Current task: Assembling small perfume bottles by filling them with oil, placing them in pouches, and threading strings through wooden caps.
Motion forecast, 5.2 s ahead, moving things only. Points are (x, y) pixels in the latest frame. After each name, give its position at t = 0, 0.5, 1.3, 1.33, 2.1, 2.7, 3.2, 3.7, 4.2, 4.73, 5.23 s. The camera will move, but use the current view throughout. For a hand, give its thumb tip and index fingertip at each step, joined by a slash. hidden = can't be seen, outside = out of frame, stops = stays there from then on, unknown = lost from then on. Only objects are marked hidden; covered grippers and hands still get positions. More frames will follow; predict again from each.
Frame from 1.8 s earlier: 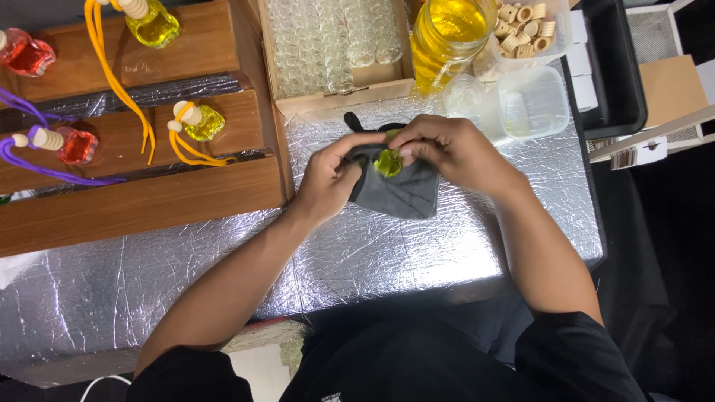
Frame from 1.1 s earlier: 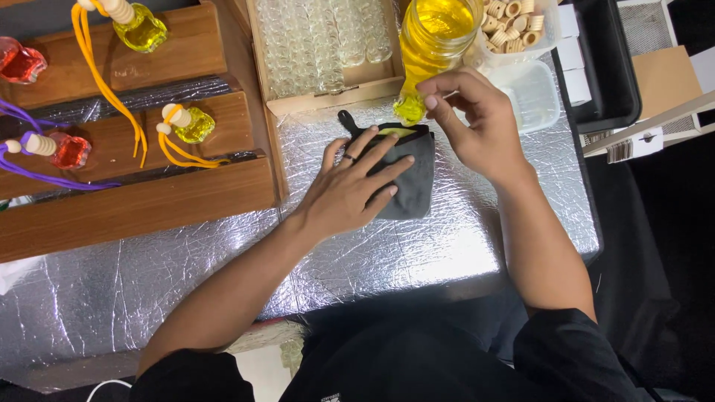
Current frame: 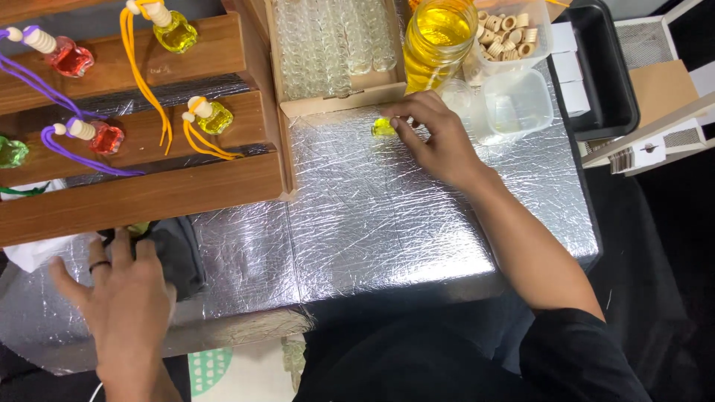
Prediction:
small glass bottle of yellow oil: (383, 127) (380, 132) (374, 114) stops
gray cloth pouch with black trim: (162, 257) (146, 265) stops
wooden bottle cap: hidden hidden hidden hidden hidden hidden (507, 20) (406, 119) (389, 139) stops
left hand: (151, 289)/(145, 257) (374, 158)/(373, 129) (365, 126)/(361, 114) (364, 126)/(360, 113) (357, 121)/(354, 108) (402, 175)/(407, 173) (401, 175)/(404, 173) (390, 147)/(397, 149) (389, 147)/(388, 144) (382, 141)/(393, 136) (380, 139)/(392, 124)
right hand: (393, 125)/(383, 113) (388, 126)/(379, 121) (389, 116)/(384, 111) (388, 116)/(384, 111) (393, 113)/(388, 109) (503, 31)/(502, 22) (508, 28)/(508, 4) (407, 130)/(407, 101) (392, 152)/(386, 134) (393, 142)/(389, 128) (396, 135)/(391, 124)

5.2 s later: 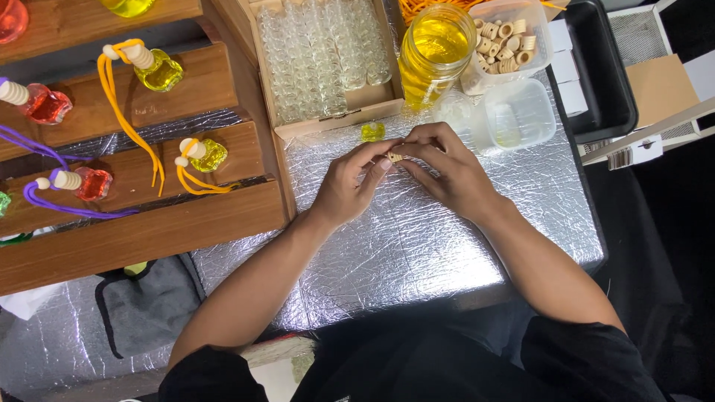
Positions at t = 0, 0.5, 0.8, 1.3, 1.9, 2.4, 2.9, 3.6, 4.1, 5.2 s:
wooden bottle cap: (393, 157) (393, 158) (388, 155) (393, 159) (393, 157) (393, 158) (392, 154) (381, 144) (373, 141) (385, 152)
orange cord: hidden hidden hidden hidden hidden hidden (440, 113) (416, 190) stops
left hand: (384, 162)/(396, 146) (381, 158)/(390, 148) (386, 163)/(387, 146) (394, 173)/(395, 152) (396, 170)/(395, 152) (393, 173)/(394, 154) (393, 162)/(393, 144) (372, 149)/(383, 134) (364, 142)/(377, 130) (390, 160)/(384, 143)
right hand: (402, 159)/(397, 150) (398, 163)/(391, 152) (402, 163)/(389, 159) (514, 53)/(512, 58) outside (492, 12)/(489, 12) (382, 211)/(385, 204) (395, 163)/(391, 155) (399, 151)/(399, 143) (392, 148)/(390, 142)

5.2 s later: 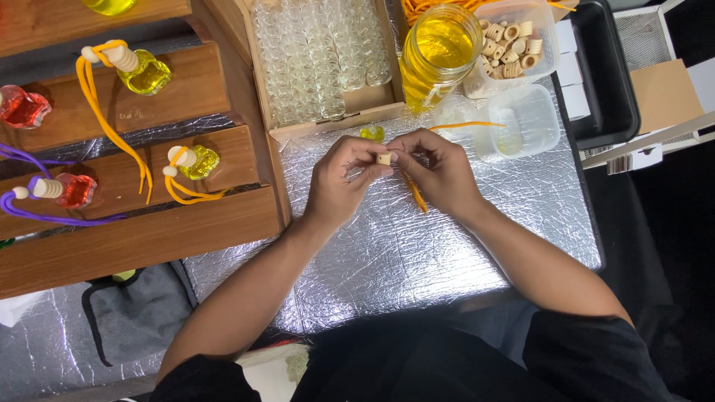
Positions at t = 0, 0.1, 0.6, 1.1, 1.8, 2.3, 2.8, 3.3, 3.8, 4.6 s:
wooden bottle cap: (384, 159) (387, 162) (387, 161) (388, 162) (388, 161) (384, 156) (382, 149) (382, 150) (400, 140) (405, 137)
orange cord: (419, 199) (420, 198) (422, 203) (423, 205) (424, 205) (423, 205) (418, 202) (415, 202) (412, 155) (409, 211)
left hand: (388, 167)/(383, 149) (392, 169)/(385, 150) (389, 167)/(385, 153) (389, 166)/(384, 152) (391, 166)/(386, 151) (388, 163)/(385, 145) (374, 152)/(377, 146) (371, 152)/(371, 149) (357, 156)/(357, 157) (390, 246)/(416, 233)
right hand: (391, 155)/(389, 148) (386, 156)/(384, 145) (387, 154)/(381, 145) (387, 154)/(380, 148) (390, 152)/(384, 152) (393, 148)/(386, 148) (393, 149)/(396, 136) (381, 169)/(381, 135) (398, 147)/(403, 126) (401, 146)/(408, 126)

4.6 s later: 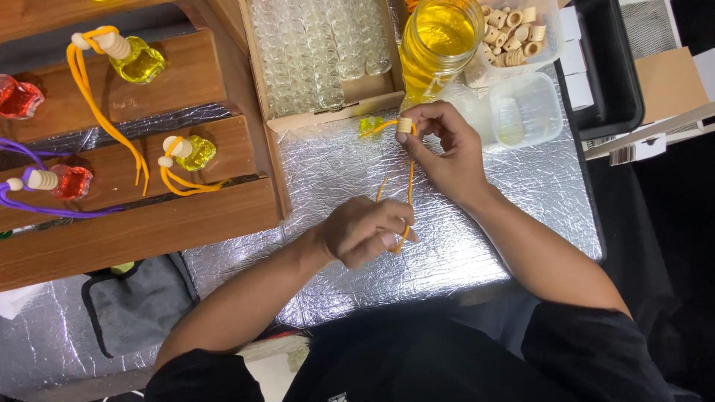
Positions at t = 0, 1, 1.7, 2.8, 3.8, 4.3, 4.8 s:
wooden bottle cap: (404, 126) (394, 138) (402, 130) (417, 120) (393, 145) (398, 137) (405, 129)
orange cord: (409, 201) (410, 242) (413, 227) (414, 188) (423, 201) (420, 189) (418, 175)
left hand: (389, 236)/(416, 223) (377, 145)/(384, 128) (382, 154)/(390, 126) (400, 179)/(396, 148) (377, 153)/(382, 141) (379, 158)/(387, 134) (384, 174)/(392, 126)
right hand: (400, 136)/(408, 115) (396, 141)/(393, 124) (402, 135)/(402, 119) (413, 127)/(422, 108) (396, 150)/(391, 135) (401, 142)/(397, 126) (407, 135)/(405, 118)

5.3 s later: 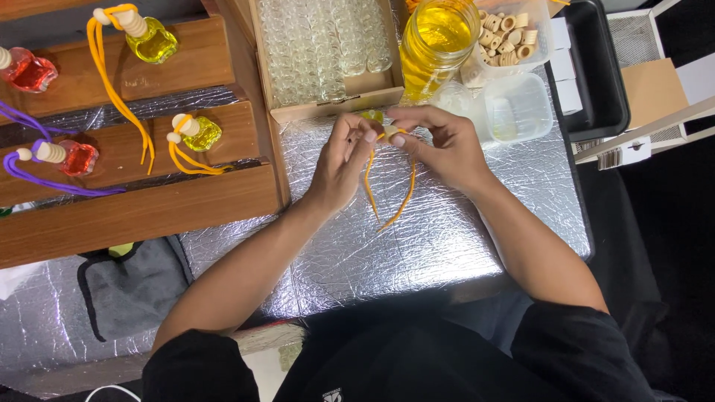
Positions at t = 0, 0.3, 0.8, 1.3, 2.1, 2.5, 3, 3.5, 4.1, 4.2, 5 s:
wooden bottle cap: (390, 132) (388, 153) (391, 142) (397, 135) (408, 123) (398, 128) (392, 132) (400, 126) (388, 152) (392, 149) (415, 121)
orange cord: (409, 170) (411, 183) (392, 189) (388, 184) (408, 182) (407, 184) (403, 186) (406, 180) (404, 192) (404, 192) (412, 181)
left hand: (370, 135)/(376, 130) (377, 146)/(375, 142) (391, 148)/(388, 143) (400, 166)/(409, 165) (416, 230)/(412, 230) (376, 140)/(384, 131) (384, 142)/(387, 129) (388, 148)/(394, 125) (371, 155)/(390, 150) (385, 149)/(406, 154) (416, 236)/(414, 239)
right hand: (392, 139)/(390, 112) (390, 156)/(385, 138) (398, 143)/(389, 129) (401, 132)/(395, 122) (414, 120)/(407, 110) (404, 128)/(399, 117) (397, 133)/(394, 120) (404, 127)/(401, 114) (391, 153)/(384, 135) (397, 149)/(390, 132) (421, 117)/(415, 105)

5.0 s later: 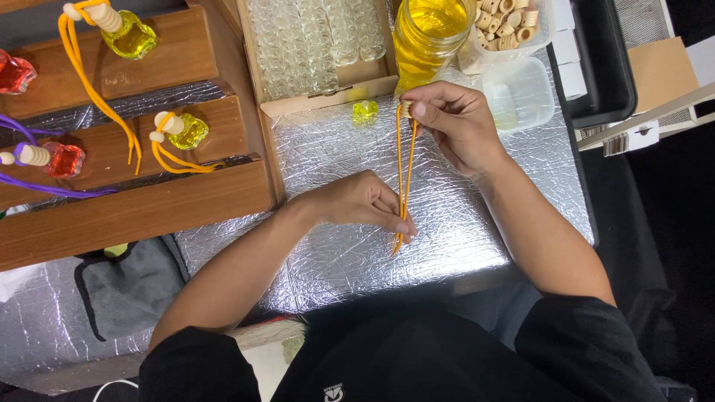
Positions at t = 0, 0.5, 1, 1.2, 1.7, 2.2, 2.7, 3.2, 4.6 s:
wooden bottle cap: (408, 109) (395, 117) (382, 126) (383, 125) (387, 120) (383, 140) (401, 115) (407, 107) (393, 120)
left hand: (410, 230)/(408, 233) (391, 159)/(418, 158) (365, 129)/(376, 121) (370, 131)/(378, 119) (372, 134)/(379, 115) (367, 140)/(396, 120) (397, 172)/(412, 183) (405, 230)/(406, 232) (377, 136)/(386, 118)
right hand: (414, 106)/(407, 93) (399, 116)/(393, 103) (385, 125)/(381, 112) (385, 124)/(382, 110) (390, 119)/(386, 105) (385, 139)/(380, 121) (406, 113)/(400, 100) (412, 103)/(407, 91) (395, 119)/(391, 109)

